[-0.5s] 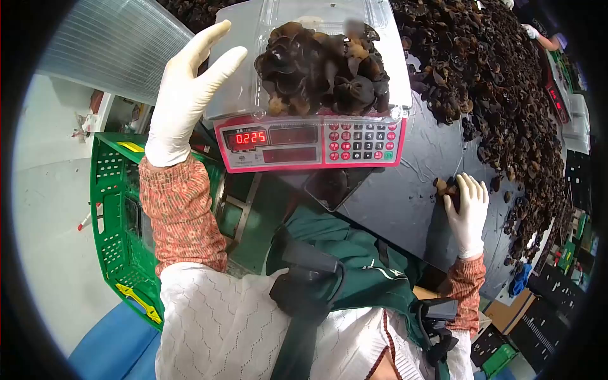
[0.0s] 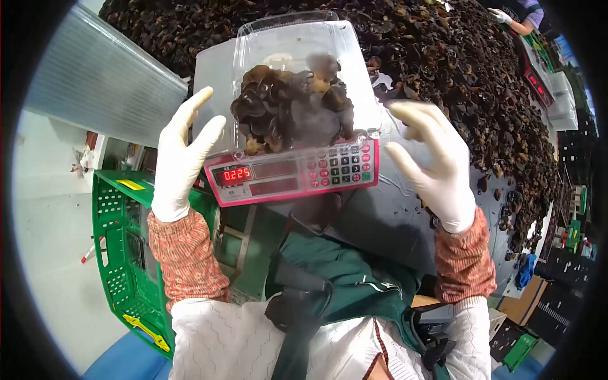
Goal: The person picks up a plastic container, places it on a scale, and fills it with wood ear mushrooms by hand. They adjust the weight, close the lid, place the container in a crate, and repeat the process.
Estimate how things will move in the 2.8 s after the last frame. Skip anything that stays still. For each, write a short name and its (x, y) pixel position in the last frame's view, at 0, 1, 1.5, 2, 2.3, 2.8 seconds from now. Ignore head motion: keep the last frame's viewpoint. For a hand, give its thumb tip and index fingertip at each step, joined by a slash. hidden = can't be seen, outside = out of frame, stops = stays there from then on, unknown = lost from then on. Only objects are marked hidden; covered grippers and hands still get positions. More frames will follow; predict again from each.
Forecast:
large dark wood ear mushroom piece: hidden hidden hidden (391, 114) (408, 188) (392, 169)
small brown wood ear mushroom piece: (423, 196) (402, 190) stops
left hand: (221, 121)/(209, 90) (198, 132)/(187, 102) (212, 148)/(206, 114) (203, 145)/(197, 115) (203, 142)/(200, 112) (226, 154)/(239, 164)
right hand: (387, 146)/(393, 112) (415, 173)/(414, 145) (304, 129)/(286, 119) (413, 129)/(413, 116) (426, 196)/(420, 182) (393, 94)/(371, 64)

